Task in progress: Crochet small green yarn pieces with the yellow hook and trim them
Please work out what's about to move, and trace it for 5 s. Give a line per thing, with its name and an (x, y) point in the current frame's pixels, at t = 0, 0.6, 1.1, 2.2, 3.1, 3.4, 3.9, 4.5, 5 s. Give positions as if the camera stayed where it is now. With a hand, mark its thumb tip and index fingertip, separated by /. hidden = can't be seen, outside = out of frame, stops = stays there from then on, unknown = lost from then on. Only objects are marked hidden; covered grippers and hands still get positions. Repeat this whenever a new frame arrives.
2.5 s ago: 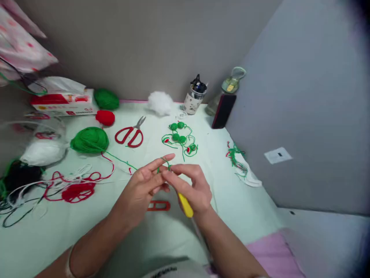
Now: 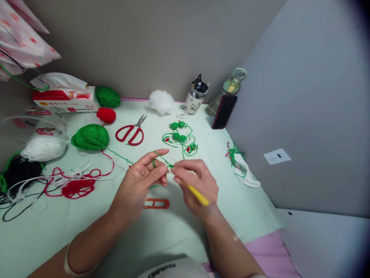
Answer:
yellow crochet hook: (198, 195) (193, 191) (212, 163) (203, 169) (204, 163) (206, 179) (206, 168) (206, 164) (207, 159)
small green crochet piece: (171, 167) (170, 166) (170, 166) (174, 171) (174, 169) (175, 169) (174, 171) (175, 171) (175, 175)
left hand: (169, 164)/(168, 151) (174, 172)/(171, 152) (167, 166)/(174, 153) (173, 173)/(175, 156) (171, 171)/(170, 151) (171, 169)/(176, 156) (171, 170)/(175, 155) stops
right hand: (176, 177)/(168, 171) (175, 173)/(168, 167) (195, 161)/(187, 162) (185, 166)/(178, 166) (186, 164)/(178, 165) (184, 172)/(176, 166) (188, 165)/(180, 166) (190, 163)/(181, 164) (196, 161)/(187, 167)

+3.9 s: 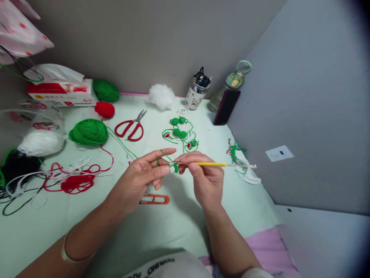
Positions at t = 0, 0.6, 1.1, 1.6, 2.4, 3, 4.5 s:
yellow crochet hook: (208, 164) (208, 160) (209, 156) (214, 164) (190, 200) (187, 192) (206, 176)
left hand: (172, 166)/(176, 151) (172, 165)/(174, 150) (172, 167)/(173, 150) (168, 163)/(174, 151) (170, 162)/(172, 147) stops
right hand: (189, 162)/(181, 162) (191, 160)/(182, 160) (198, 158)/(188, 163) (195, 161)/(188, 159) (176, 176)/(165, 173) (175, 170)/(166, 164) (185, 170)/(176, 165)

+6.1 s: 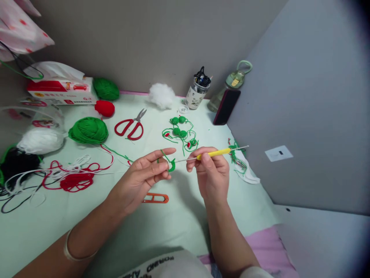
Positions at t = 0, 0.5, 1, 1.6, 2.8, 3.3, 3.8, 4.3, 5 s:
yellow crochet hook: (214, 154) (214, 158) (214, 161) (213, 162) (211, 156) (216, 158) (215, 161) stops
left hand: (169, 162)/(173, 150) (171, 163)/(171, 162) (170, 160)/(168, 162) (173, 162)/(170, 165) (172, 160)/(171, 162) (171, 161)/(168, 164) stops
right hand: (203, 153)/(194, 155) (198, 155)/(190, 153) (198, 159)/(190, 159) (194, 160)/(187, 161) (198, 155)/(190, 156) (200, 155)/(193, 155) (198, 159)/(190, 159) stops

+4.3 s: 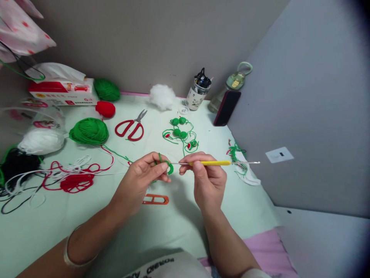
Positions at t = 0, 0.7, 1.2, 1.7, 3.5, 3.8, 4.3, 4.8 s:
yellow crochet hook: (213, 163) (214, 164) (213, 165) (213, 163) (197, 165) (198, 167) (200, 171) (198, 172)
left hand: (171, 163)/(169, 166) (171, 162)/(168, 166) (171, 162)/(168, 166) (174, 163)/(170, 166) (142, 158)/(144, 179) (173, 166)/(175, 152) (173, 166)/(171, 148) (171, 164)/(173, 147)
right hand: (195, 161)/(188, 162) (197, 162)/(190, 162) (194, 163)/(186, 163) (195, 162)/(188, 163) (178, 167)/(182, 165) (176, 168)/(180, 166) stops

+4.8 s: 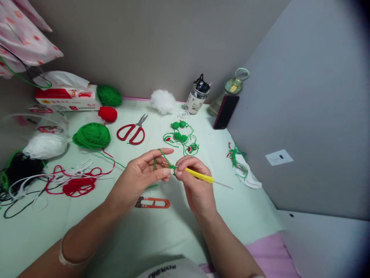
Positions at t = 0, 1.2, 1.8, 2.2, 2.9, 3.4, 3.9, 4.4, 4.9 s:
yellow crochet hook: (199, 175) (206, 183) (204, 182) (212, 171) (207, 175) (208, 176) (194, 211) (207, 175) (204, 185)
left hand: (172, 167)/(174, 151) (175, 169)/(178, 156) (172, 165)/(174, 155) (171, 166)/(172, 155) (169, 164)/(172, 152) (171, 165)/(169, 148) (173, 168)/(177, 157) (175, 170)/(175, 155) (175, 169)/(180, 159)
right hand: (176, 171)/(180, 171) (184, 171)/(179, 166) (182, 171)/(178, 167) (196, 168)/(186, 168) (187, 172)/(182, 170) (189, 171)/(183, 169) (179, 182)/(170, 176) (187, 169)/(181, 168) (181, 175)/(174, 168)

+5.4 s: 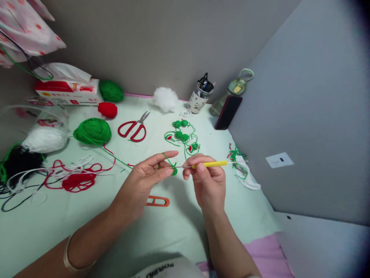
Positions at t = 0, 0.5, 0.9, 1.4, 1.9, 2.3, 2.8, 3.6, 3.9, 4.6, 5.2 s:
yellow crochet hook: (211, 164) (215, 161) (214, 162) (211, 163) (205, 158) (207, 197) (217, 165) (242, 204) (217, 186) (215, 180) (219, 189)
small green crochet piece: (175, 171) (180, 173) (185, 181) (183, 179) (178, 176) (177, 169) (181, 173) (197, 173) (180, 172) (181, 175) (178, 173)
large round green yarn ball: (93, 131) (93, 131) (93, 131) (93, 131) (93, 131) (93, 131) (93, 134) (101, 149) stops
left hand: (175, 166)/(176, 154) (177, 168)/(180, 154) (179, 176)/(185, 158) (181, 179)/(186, 160) (177, 170)/(179, 157) (176, 168)/(174, 148) (176, 169)/(176, 153) (198, 173)/(195, 150) (178, 169)/(182, 158) (180, 173)/(178, 151) (177, 170)/(179, 158)
right hand: (197, 164)/(189, 165) (204, 161)/(195, 165) (201, 164)/(193, 169) (198, 166)/(190, 169) (199, 158)/(192, 166) (185, 176)/(175, 174) (201, 164)/(193, 167) (203, 179)/(199, 175) (191, 175)/(186, 170) (193, 171)/(187, 170) (194, 178)/(185, 173)

